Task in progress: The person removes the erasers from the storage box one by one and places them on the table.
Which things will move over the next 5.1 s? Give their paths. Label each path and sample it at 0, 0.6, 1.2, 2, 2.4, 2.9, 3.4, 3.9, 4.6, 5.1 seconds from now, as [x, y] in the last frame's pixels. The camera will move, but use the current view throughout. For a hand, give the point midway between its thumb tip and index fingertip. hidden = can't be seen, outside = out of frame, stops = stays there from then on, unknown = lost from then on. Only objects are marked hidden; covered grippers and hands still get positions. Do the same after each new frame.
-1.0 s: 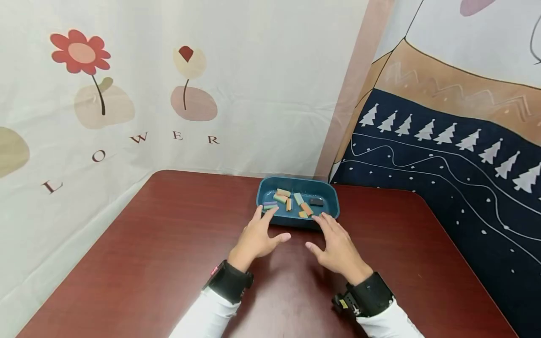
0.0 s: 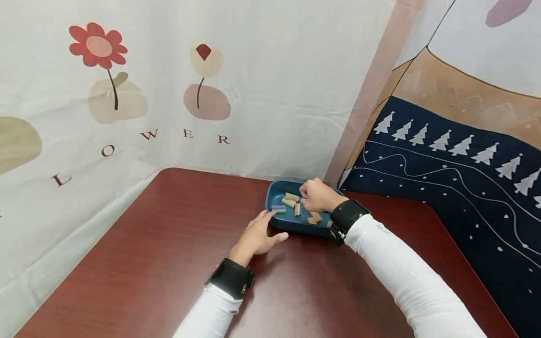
green and purple eraser: [278, 208] [278, 208] [278, 208] [278, 208] [278, 208] [277, 208] [278, 209] [281, 205] [286, 201] [290, 203]
right hand: [309, 198] [299, 207] [291, 204] [283, 197] [275, 204] [276, 209] [277, 210] [281, 208] [285, 203] [289, 207]

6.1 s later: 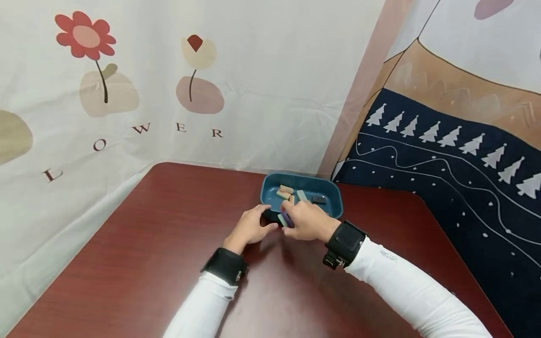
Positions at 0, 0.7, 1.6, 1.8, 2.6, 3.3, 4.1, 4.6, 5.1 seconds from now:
green and purple eraser: [285, 220] [281, 243] [280, 250] [280, 249] [280, 262] stops
right hand: [284, 221] [281, 243] [283, 257] [283, 257] [283, 228] [296, 195] [296, 199] [293, 204] [294, 206]

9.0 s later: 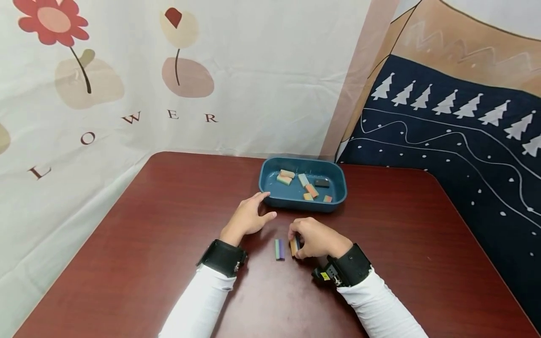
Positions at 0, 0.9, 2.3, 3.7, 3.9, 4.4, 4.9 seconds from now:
right hand: [294, 250] [293, 254] [304, 193] [303, 180] [304, 182] [303, 186] [303, 188]

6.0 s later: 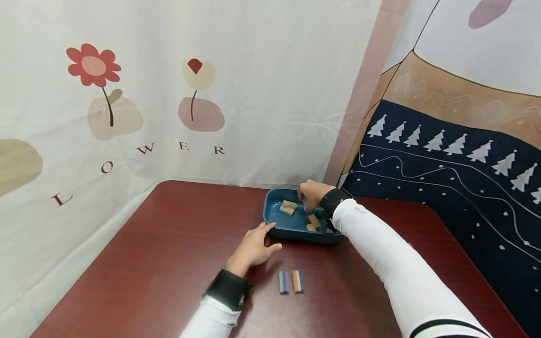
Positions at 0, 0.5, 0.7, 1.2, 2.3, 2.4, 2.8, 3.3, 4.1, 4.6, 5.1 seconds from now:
pale green-blue eraser: [304, 201] [310, 200] [312, 202] [317, 218] [313, 270] [313, 271] [311, 273] stops
right hand: [306, 205] [308, 206] [310, 209] [313, 224] [308, 275] [307, 276] [306, 279] [306, 280] [307, 257] [306, 223] [311, 212]

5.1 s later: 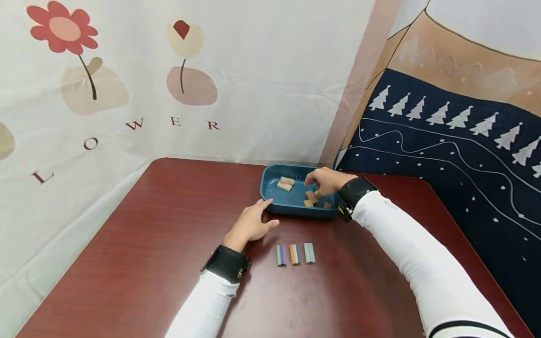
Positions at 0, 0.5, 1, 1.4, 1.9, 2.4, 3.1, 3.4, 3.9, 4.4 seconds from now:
orange and pink eraser: [312, 197] [312, 197] [312, 197] [312, 197] [311, 196] [312, 195] [314, 190] [314, 187] [320, 188] [326, 197]
right hand: [310, 192] [313, 196] [314, 198] [314, 202] [315, 201] [317, 198] [317, 191] [312, 189] [323, 197] [324, 200]

